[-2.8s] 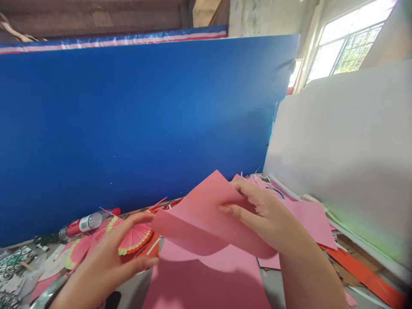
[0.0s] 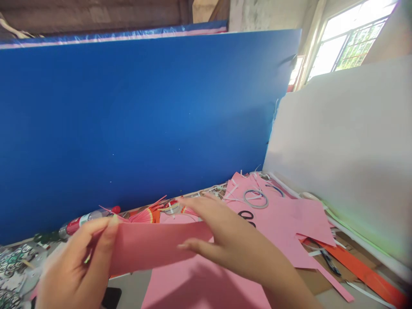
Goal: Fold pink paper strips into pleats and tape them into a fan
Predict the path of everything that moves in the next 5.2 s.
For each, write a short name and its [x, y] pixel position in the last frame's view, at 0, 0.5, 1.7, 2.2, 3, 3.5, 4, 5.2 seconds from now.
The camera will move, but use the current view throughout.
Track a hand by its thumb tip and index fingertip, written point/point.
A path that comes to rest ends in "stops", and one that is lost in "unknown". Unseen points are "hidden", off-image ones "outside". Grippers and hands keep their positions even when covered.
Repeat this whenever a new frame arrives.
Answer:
pink paper sheet: [161, 245] [183, 268] [142, 254] [162, 258] [190, 264] [186, 263] [196, 244] [211, 238]
right hand: [185, 238]/[181, 207] [200, 226]/[209, 240] [212, 211]/[210, 222] [184, 218]/[196, 173] [195, 210]/[190, 225] [202, 199]/[193, 199] [212, 207]/[204, 214] [266, 174]/[266, 183]

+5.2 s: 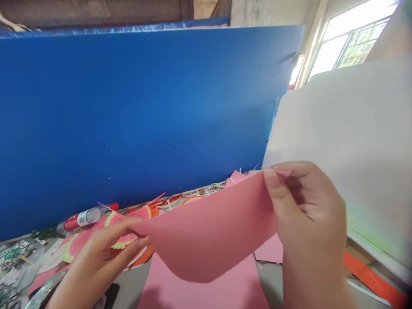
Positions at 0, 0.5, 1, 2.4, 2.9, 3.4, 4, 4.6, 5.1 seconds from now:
pink paper sheet: [209, 233] [196, 214] [196, 207] [187, 239] [197, 231] [214, 239] [193, 222] [178, 210] [172, 254]
right hand: [267, 169]/[267, 178] [274, 163]/[274, 174] [262, 166]/[270, 174] [229, 178]/[234, 188] [241, 176]/[238, 179] [222, 196]/[216, 202] [232, 174]/[212, 179] [212, 188]/[220, 197] [227, 190]/[224, 204]

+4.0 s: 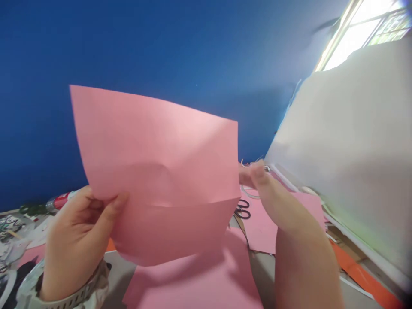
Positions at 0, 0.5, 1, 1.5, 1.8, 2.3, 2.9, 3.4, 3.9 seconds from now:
pink paper sheet: [195, 218] [176, 201] [166, 260] [168, 240] [170, 214] [171, 276] [179, 280] [179, 284] [176, 286]
right hand: [249, 161]/[219, 166] [222, 176]/[228, 188] [244, 181]/[237, 199] [233, 175]/[226, 192] [226, 168]/[245, 133] [189, 214]/[183, 228] [193, 217]/[189, 233] [194, 213]/[189, 228] [194, 211]/[188, 223]

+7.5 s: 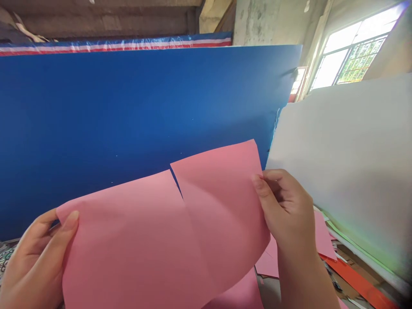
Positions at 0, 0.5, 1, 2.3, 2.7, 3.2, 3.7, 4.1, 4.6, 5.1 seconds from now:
pink paper sheet: [180, 232] [184, 229] [193, 219] [196, 226] [197, 224] [208, 214] [201, 214] [202, 220] [202, 224] [202, 228]
right hand: [254, 177]/[252, 182] [256, 177]/[255, 183] [260, 177]/[261, 183] [269, 171]/[269, 178] [271, 170]/[273, 179] [281, 168]/[279, 176] [279, 170]/[278, 176] [279, 169]/[279, 175] [280, 170]/[281, 176] [282, 169]/[282, 177]

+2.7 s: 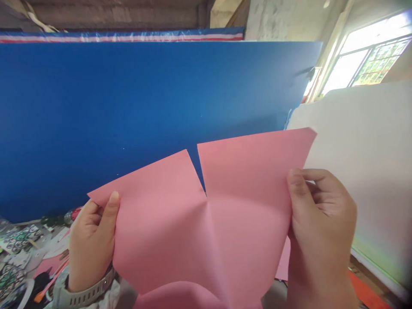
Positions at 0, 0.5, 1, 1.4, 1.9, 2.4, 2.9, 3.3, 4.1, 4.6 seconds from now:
pink paper sheet: [207, 221] [218, 212] [210, 211] [212, 217] [212, 222] [212, 226] [212, 226] [212, 227] [148, 222] [141, 212]
pink paper half sheet: hidden hidden hidden hidden hidden hidden hidden hidden [265, 181] [259, 199]
left hand: [119, 196]/[116, 215] [136, 199]/[140, 195] [135, 200]/[134, 211] [126, 198]/[125, 196] [123, 197]/[120, 200] [121, 197]/[118, 200] [120, 195]/[117, 198] [119, 196]/[117, 198] [118, 196]/[114, 193] [117, 196]/[114, 193]
right hand: [288, 172]/[287, 181] [299, 170]/[295, 178] [297, 172]/[294, 178] [297, 171]/[294, 178] [297, 172]/[297, 179] [299, 171]/[298, 180] [301, 171]/[301, 179] [302, 171]/[302, 179] [303, 170]/[299, 175] [286, 173]/[286, 176]

